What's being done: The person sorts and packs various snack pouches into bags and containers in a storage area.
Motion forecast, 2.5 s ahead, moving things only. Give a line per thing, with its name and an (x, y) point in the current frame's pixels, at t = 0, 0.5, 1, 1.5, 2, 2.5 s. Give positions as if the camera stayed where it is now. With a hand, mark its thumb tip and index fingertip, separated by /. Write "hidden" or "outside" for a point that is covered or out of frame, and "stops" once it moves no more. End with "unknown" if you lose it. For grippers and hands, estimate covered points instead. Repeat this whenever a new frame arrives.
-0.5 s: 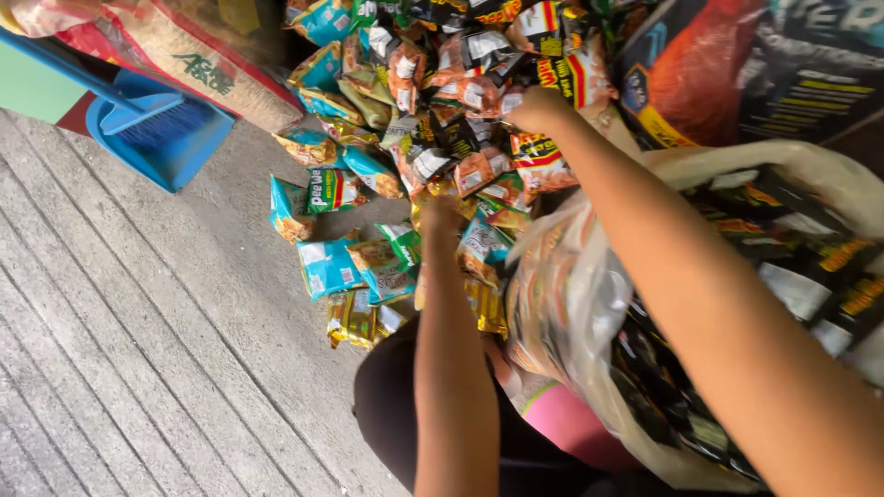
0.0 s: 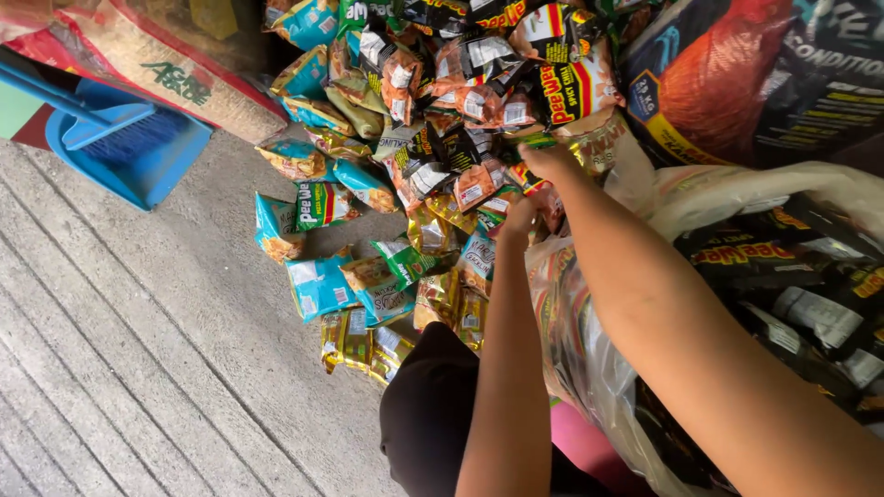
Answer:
black and orange snack pouch: (533, 168) (677, 76) outside (833, 364) (769, 311) (730, 287)
left hand: (544, 187)/(543, 189) (666, 157)/(702, 102) (717, 342)/(722, 337) (700, 300)/(694, 295) (693, 305)/(694, 297) (724, 318)/(720, 305)
right hand: (520, 146)/(532, 139) (675, 38)/(664, 39) outside (844, 395)/outside (774, 333)/(805, 302) (753, 294)/(761, 278)

